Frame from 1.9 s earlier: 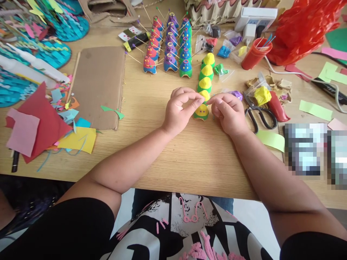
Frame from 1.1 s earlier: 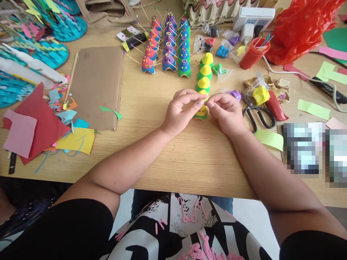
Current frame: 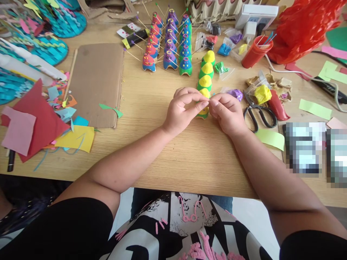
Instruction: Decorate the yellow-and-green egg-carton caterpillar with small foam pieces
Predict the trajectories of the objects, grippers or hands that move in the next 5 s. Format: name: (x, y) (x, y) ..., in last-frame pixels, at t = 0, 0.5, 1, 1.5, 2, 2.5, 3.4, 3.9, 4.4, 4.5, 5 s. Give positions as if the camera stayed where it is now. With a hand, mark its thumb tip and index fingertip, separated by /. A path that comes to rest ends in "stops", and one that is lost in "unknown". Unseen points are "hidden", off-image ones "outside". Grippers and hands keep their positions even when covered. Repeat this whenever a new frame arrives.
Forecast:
left hand: (208, 102)/(208, 101) (205, 101)/(206, 99) (206, 100)/(209, 97) (207, 103)/(211, 99) (208, 102)/(205, 102) (201, 97)/(204, 91) (198, 96)/(200, 90) (198, 95)/(199, 90) (199, 96)/(201, 92) stops
right hand: (213, 100)/(210, 107) (213, 99)/(209, 106) (211, 100)/(210, 104) (209, 98)/(211, 105) (211, 99)/(210, 104) (218, 92)/(215, 100) (217, 91)/(214, 98) (222, 85)/(215, 103) (225, 85)/(218, 101) (225, 85)/(218, 100) (227, 83)/(221, 104)

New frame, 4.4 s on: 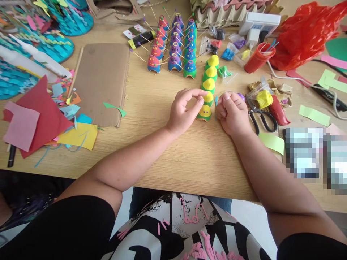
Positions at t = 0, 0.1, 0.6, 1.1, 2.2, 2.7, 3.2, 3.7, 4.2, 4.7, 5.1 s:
left hand: (204, 99)/(206, 95) (204, 99)/(206, 95) (205, 99)/(206, 96) (206, 99)/(207, 96) (211, 104)/(210, 104) (211, 103)/(210, 99) (211, 104)/(209, 105) (213, 106)/(212, 103) (212, 104)/(210, 103) (210, 102)/(212, 102) (212, 103)/(209, 102)
right hand: (230, 89)/(222, 104) (230, 89)/(222, 103) (232, 87)/(224, 107) (226, 91)/(222, 105) (224, 97)/(213, 110) (217, 100)/(215, 105) (214, 102)/(214, 107) (215, 103)/(215, 106) (215, 103)/(215, 106) (216, 102)/(216, 106) (221, 99)/(218, 104)

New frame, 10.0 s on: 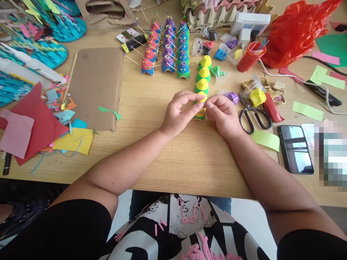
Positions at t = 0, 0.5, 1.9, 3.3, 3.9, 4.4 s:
left hand: (204, 104)/(204, 100) (204, 104)/(201, 105) (207, 108)/(205, 100) (201, 101)/(199, 106) (202, 101)/(199, 108) (202, 101)/(199, 104)
right hand: (207, 101)/(206, 108) (209, 101)/(206, 107) (207, 102)/(207, 108) (212, 98)/(208, 105) (199, 109)/(202, 108) (204, 104)/(207, 105)

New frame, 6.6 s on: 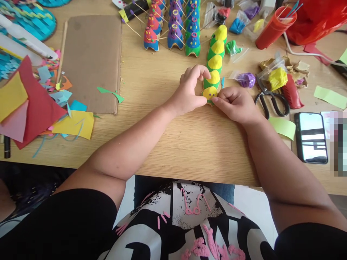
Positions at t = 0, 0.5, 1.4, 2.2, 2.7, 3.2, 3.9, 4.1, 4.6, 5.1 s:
left hand: (209, 95)/(205, 81) (209, 94)/(204, 81) (208, 95)/(206, 81) (209, 97)/(206, 82) (210, 97)/(205, 82) (211, 95)/(205, 82) (216, 105)/(206, 81) (211, 98)/(204, 78) (197, 61)/(186, 66) (218, 58)/(217, 53)
right hand: (207, 101)/(229, 108) (206, 102)/(228, 105) (206, 100)/(228, 105) (205, 104)/(230, 103) (204, 103)/(228, 102) (203, 104)/(229, 101) (224, 82)/(219, 90) (226, 79)/(220, 89) (265, 56)/(264, 50) (250, 44)/(258, 44)

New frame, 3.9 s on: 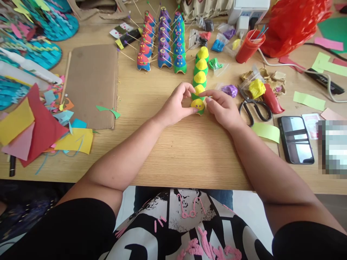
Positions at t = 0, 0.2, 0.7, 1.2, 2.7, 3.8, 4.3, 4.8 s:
left hand: (202, 115)/(192, 94) (198, 109)/(190, 92) (179, 81)/(173, 83) (199, 76)/(198, 72) (207, 81)/(207, 76) (201, 75)/(200, 69) (197, 74)/(198, 71) (199, 76)/(202, 76)
right hand: (204, 97)/(203, 102) (205, 94)/(204, 101) (238, 73)/(237, 67) (225, 64)/(232, 63) (209, 75)/(208, 83) (213, 71)/(211, 84) (217, 64)/(216, 87) (218, 64)/(216, 84)

